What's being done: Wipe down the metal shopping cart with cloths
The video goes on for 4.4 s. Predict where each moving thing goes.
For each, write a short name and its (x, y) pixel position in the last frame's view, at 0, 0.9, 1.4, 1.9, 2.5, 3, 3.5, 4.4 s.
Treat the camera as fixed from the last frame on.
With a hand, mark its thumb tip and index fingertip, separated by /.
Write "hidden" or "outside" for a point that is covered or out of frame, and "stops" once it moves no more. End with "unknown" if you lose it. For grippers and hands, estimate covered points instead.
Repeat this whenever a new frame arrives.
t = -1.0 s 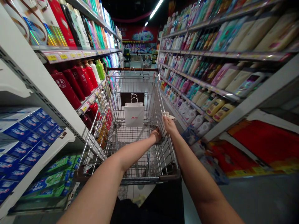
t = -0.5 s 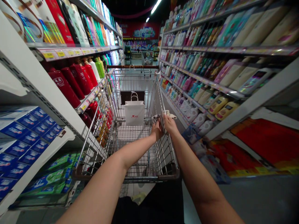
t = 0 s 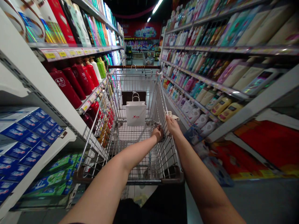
grey patterned cloth: hidden (158, 137) (161, 119) (159, 128) (151, 135) (106, 101) (88, 116) (84, 113)
cream cloth: (173, 116) (172, 117) (172, 117) (172, 118) (172, 117) (175, 114) (113, 114) (105, 122)
right hand: (166, 114)/(166, 122) (166, 115)/(165, 122) (166, 114)/(164, 121) (165, 115)/(166, 122) (163, 113)/(165, 122) (167, 117)/(166, 121) (113, 111)/(113, 103) (105, 120)/(105, 116)

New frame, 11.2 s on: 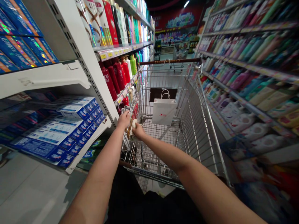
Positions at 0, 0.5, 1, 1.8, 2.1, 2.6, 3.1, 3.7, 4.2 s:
cream cloth: (134, 126) hidden hidden (134, 128) (133, 115) (134, 118) (135, 131) (134, 119) (134, 121)
left hand: (128, 114)/(129, 111) (128, 114)/(129, 111) (129, 114)/(129, 111) (128, 114)/(130, 111) (128, 114)/(129, 111) (128, 114)/(130, 111) (128, 114)/(130, 111) (123, 113)/(123, 106) (121, 115)/(124, 103)

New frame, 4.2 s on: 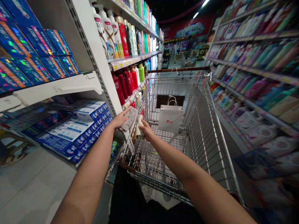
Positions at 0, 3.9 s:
cream cloth: (140, 125) (141, 132)
right hand: (138, 127)/(139, 120) (139, 129)/(139, 129)

